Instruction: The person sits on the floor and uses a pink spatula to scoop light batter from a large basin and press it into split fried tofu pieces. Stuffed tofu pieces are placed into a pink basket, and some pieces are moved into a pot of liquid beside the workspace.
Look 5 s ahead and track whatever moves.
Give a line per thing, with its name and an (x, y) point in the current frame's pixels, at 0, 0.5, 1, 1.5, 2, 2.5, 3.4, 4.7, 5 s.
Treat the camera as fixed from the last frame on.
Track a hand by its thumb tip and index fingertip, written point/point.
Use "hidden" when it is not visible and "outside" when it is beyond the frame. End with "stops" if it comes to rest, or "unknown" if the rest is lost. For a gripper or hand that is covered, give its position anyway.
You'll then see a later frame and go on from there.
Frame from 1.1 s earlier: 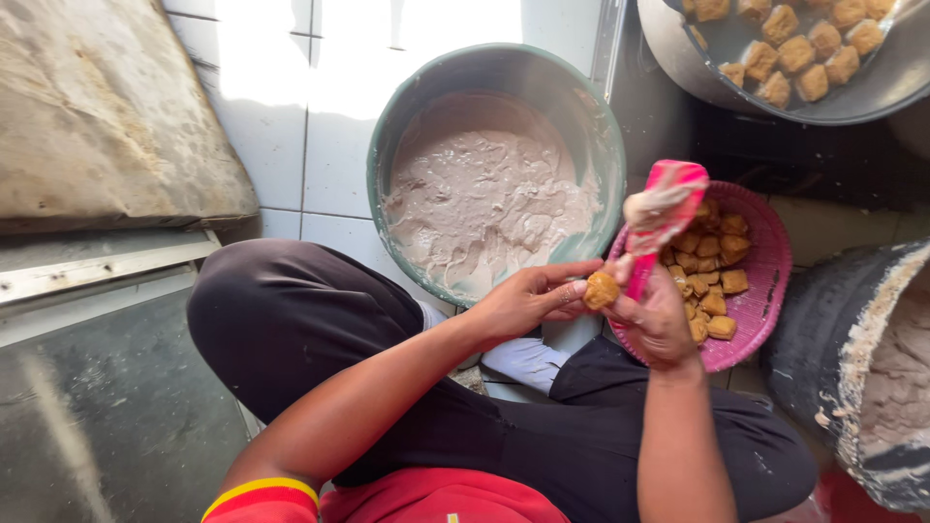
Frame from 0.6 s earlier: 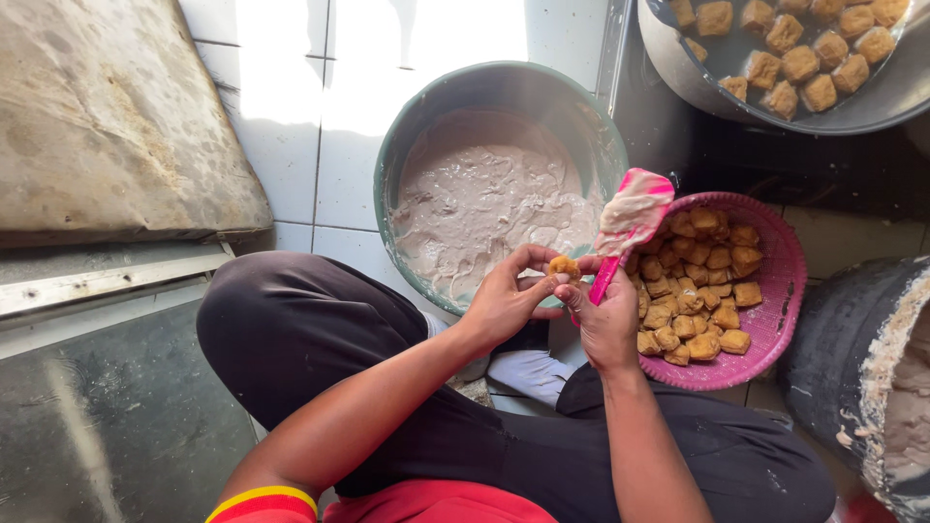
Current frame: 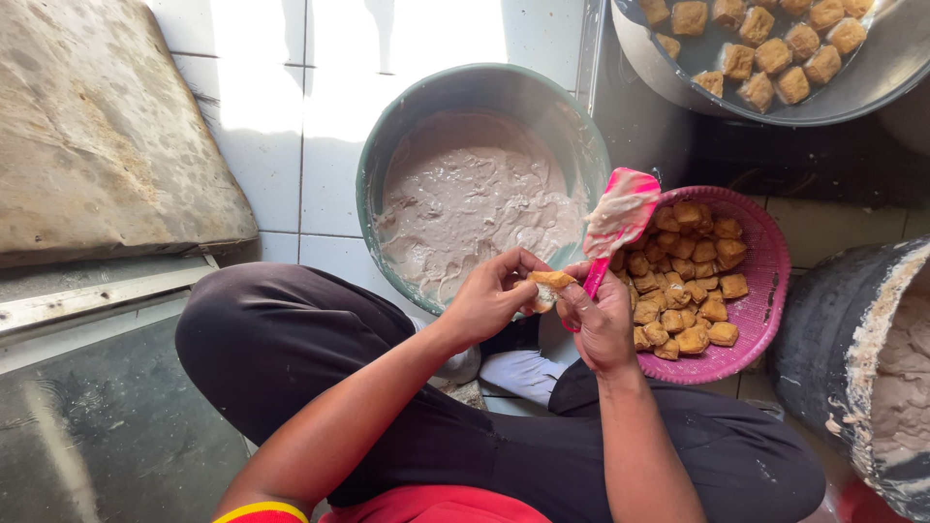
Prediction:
pink spatula: (616, 224) (550, 244) (545, 245) (586, 254) (589, 264) (596, 268) (827, 217) (515, 280) (508, 296)
fried tofu piece: (548, 286) (519, 253) (522, 234) (547, 248) (503, 242) (509, 270) hidden hidden hidden
fried tofu piece: hidden hidden hidden hidden hidden hidden hidden (475, 231) (455, 216)
left hand: (538, 285)/(548, 276) (527, 249)/(532, 234) (525, 254)/(522, 229) (540, 283)/(532, 205) (514, 258)/(496, 192) (527, 297)/(507, 191) (503, 264)/(501, 211) (471, 234)/(486, 205) (455, 220)/(453, 193)
right hand: (568, 282)/(565, 274) (567, 283)/(536, 282) (557, 284)/(532, 289) (590, 284)/(596, 278) (605, 296)/(609, 289) (570, 306)/(559, 296) (758, 227)/(749, 226) (534, 282)/(527, 279) (529, 291)/(521, 292)

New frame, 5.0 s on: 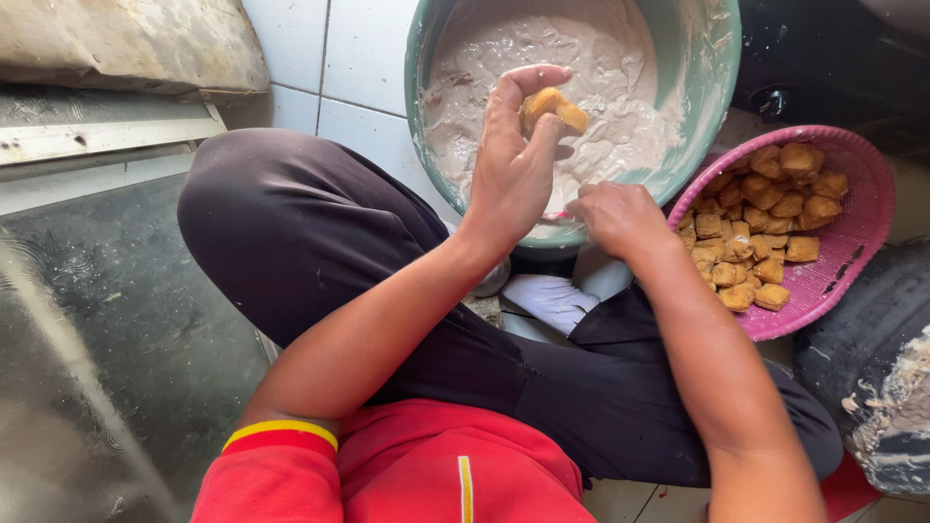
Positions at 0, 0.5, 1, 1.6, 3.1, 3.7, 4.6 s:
pink spatula: (561, 216) (634, 190) (703, 178) (654, 172) (655, 211) (849, 138) (733, 214)
fried tofu piece: (554, 112) (544, 105) (634, 229) (628, 160) (641, 189) (741, 157) hidden
left hand: (553, 118)/(559, 78) (541, 106)/(531, 79) (629, 217)/(636, 214) (612, 180)/(601, 146) (633, 200)/(681, 112) (641, 232)/(679, 120) (557, 122)/(560, 40)
right hand: (587, 216)/(576, 214) (645, 234)/(641, 226) (662, 237)/(663, 226) (650, 230)/(623, 221) (665, 263)/(666, 244) (726, 181)/(721, 185) (679, 240)/(694, 230)

